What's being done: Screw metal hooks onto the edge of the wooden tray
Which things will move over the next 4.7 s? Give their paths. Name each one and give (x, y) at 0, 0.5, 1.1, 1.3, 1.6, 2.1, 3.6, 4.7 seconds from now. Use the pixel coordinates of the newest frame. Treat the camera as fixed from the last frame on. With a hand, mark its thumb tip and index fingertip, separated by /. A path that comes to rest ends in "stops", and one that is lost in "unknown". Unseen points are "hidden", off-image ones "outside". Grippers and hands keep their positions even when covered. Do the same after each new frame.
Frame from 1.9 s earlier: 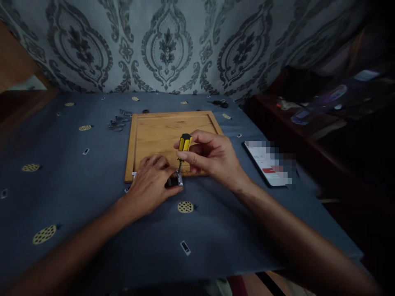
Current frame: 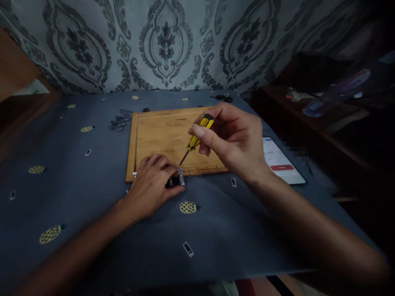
yellow and black screwdriver: (196, 138) (197, 145) (195, 146) (194, 147) (191, 146) (189, 148) (189, 151) (187, 151)
right hand: (188, 133)/(201, 132) (189, 139)/(201, 136) (187, 142)/(199, 137) (185, 144)/(202, 139) (186, 142)/(196, 137) (184, 146)/(192, 139) (182, 150)/(195, 143) (189, 145)/(183, 135)

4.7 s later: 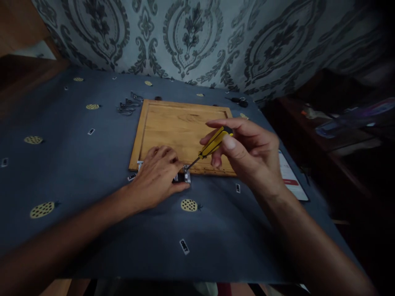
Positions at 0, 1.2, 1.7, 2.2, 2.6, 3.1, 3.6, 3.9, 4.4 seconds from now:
right hand: (216, 139)/(209, 128) (216, 138)/(224, 138) (211, 143)/(222, 141) (210, 139)/(217, 140) (211, 139)/(207, 131) (211, 140)/(206, 126) (205, 145)/(222, 143) (209, 139)/(207, 133) (203, 148)/(218, 144)

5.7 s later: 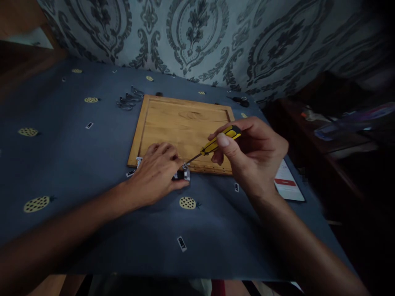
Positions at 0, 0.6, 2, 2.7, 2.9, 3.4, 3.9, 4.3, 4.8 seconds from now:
right hand: (212, 137)/(220, 138) (207, 142)/(231, 144) (211, 139)/(229, 142) (204, 147)/(221, 147) (210, 144)/(209, 132) (208, 148)/(208, 135) (210, 150)/(209, 136) (203, 151)/(212, 148) (222, 136)/(226, 135)

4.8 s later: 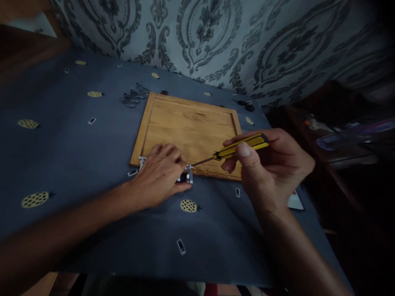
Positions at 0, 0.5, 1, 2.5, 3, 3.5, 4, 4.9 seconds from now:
yellow and black screwdriver: (230, 151) (224, 153) (222, 153) (225, 157) (222, 158) (224, 158) stops
right hand: (233, 143)/(238, 142) (222, 146)/(230, 148) (223, 149)/(223, 143) (223, 150)/(229, 152) (212, 160)/(218, 159) (207, 159)/(222, 163) (232, 155)/(222, 144) (221, 156)/(229, 155)

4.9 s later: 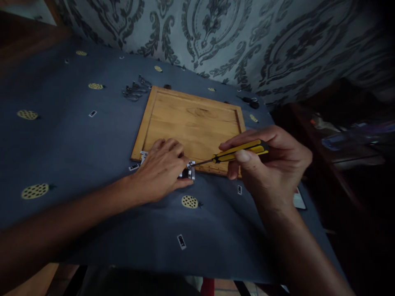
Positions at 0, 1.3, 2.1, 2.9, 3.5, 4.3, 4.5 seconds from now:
yellow and black screwdriver: (231, 155) (232, 149) (230, 151) (226, 151) (230, 153) (239, 151) (236, 151)
right hand: (227, 150)/(236, 150) (239, 137)/(241, 140) (238, 146)/(242, 137) (232, 149)/(232, 136) (230, 149)/(246, 145) (249, 139)/(250, 136) (244, 141)/(247, 137)

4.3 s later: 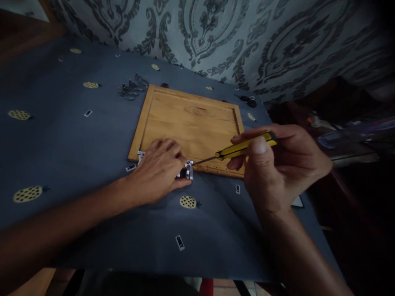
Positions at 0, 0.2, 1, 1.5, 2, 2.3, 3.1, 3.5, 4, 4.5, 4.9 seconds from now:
yellow and black screwdriver: (236, 150) (233, 151) (227, 154) (227, 154) (226, 155) (231, 152) (226, 151) (224, 150) (244, 151) (224, 151) (211, 161)
right hand: (246, 138)/(247, 135) (241, 140)/(244, 136) (233, 149)/(234, 136) (228, 151)/(232, 147) (229, 153)/(236, 144) (244, 142)/(251, 140) (230, 145)/(235, 141) (224, 144)/(235, 147) (256, 125)/(246, 141) (204, 154)/(204, 153) (193, 174)/(192, 165)

